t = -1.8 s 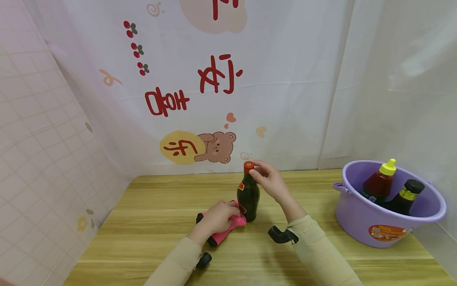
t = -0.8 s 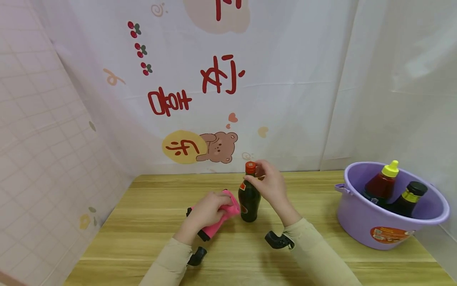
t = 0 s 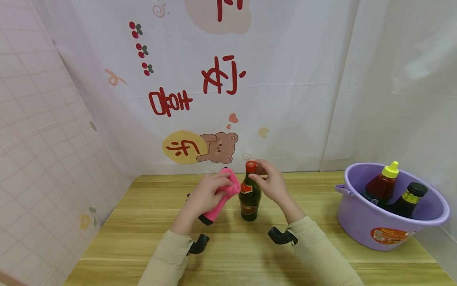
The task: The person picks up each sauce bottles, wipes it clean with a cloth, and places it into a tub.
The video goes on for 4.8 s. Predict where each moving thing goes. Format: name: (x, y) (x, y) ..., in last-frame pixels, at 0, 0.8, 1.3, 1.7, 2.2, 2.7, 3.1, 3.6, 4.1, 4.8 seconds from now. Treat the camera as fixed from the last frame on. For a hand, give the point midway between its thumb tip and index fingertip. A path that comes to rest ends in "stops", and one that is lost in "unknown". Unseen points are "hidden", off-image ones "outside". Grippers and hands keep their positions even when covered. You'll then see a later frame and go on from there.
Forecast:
pink cloth with black edge: (220, 200) (233, 192) (234, 198) (230, 205) (228, 211) (228, 214) (228, 217) (228, 217) (229, 223) (225, 222)
left hand: (231, 190) (244, 183) (243, 190) (241, 198) (239, 203) (238, 207) (238, 208) (239, 209) (238, 216) (234, 215)

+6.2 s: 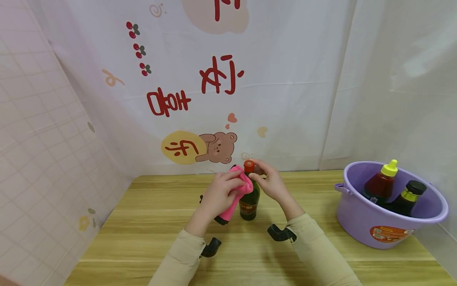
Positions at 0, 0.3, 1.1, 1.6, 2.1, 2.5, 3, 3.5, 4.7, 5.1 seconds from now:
pink cloth with black edge: (234, 198) (232, 204) (229, 214) (230, 218) (230, 220) (231, 221) (231, 227) (231, 228) (224, 197) (232, 195)
left hand: (244, 189) (243, 195) (240, 207) (240, 209) (240, 210) (240, 212) (240, 219) (240, 221) (233, 185) (243, 184)

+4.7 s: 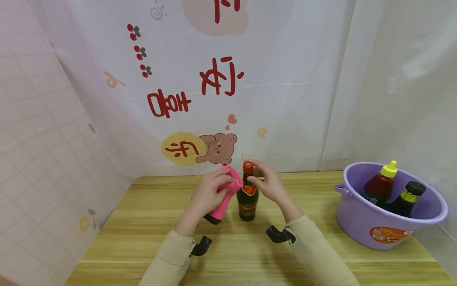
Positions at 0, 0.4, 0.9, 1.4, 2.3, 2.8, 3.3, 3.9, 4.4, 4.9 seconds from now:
pink cloth with black edge: (224, 198) (232, 196) (233, 203) (230, 212) (230, 222) (231, 225) (231, 228) (228, 230) (219, 208) (230, 193)
left hand: (233, 186) (243, 184) (243, 194) (241, 204) (239, 213) (239, 217) (239, 221) (238, 223) (228, 197) (237, 181)

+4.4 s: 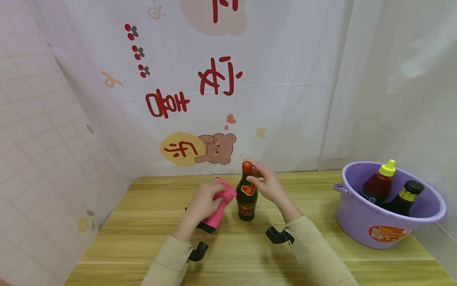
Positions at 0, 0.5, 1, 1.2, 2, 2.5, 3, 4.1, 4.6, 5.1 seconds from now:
pink cloth with black edge: (218, 208) (229, 193) (232, 196) (232, 198) (231, 211) (230, 216) (230, 220) (229, 228) (226, 230) (218, 222)
left hand: (227, 197) (236, 181) (241, 185) (242, 188) (241, 202) (240, 207) (238, 211) (238, 221) (237, 222) (227, 213)

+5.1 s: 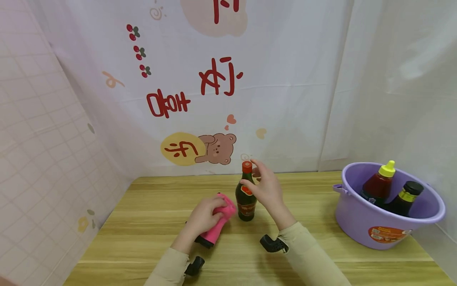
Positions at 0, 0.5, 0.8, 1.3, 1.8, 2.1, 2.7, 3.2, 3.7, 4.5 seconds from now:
pink cloth with black edge: (218, 222) (216, 211) (217, 203) (226, 192) (231, 198) (231, 202) (228, 210) (226, 214) (226, 218) (226, 224)
left hand: (227, 212) (225, 202) (225, 192) (234, 181) (240, 187) (239, 192) (237, 200) (235, 205) (234, 209) (236, 216)

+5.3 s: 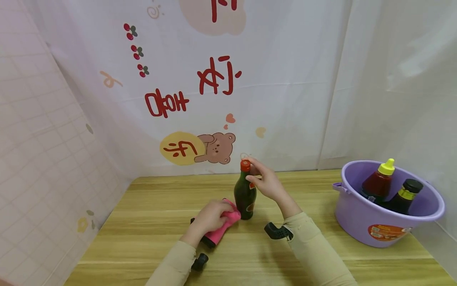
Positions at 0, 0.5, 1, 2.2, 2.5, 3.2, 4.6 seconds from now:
pink cloth with black edge: (221, 226) (217, 196) (230, 193) (226, 206) (225, 210) (224, 217) (226, 226)
left hand: (232, 217) (224, 185) (239, 182) (236, 197) (235, 201) (233, 208) (235, 220)

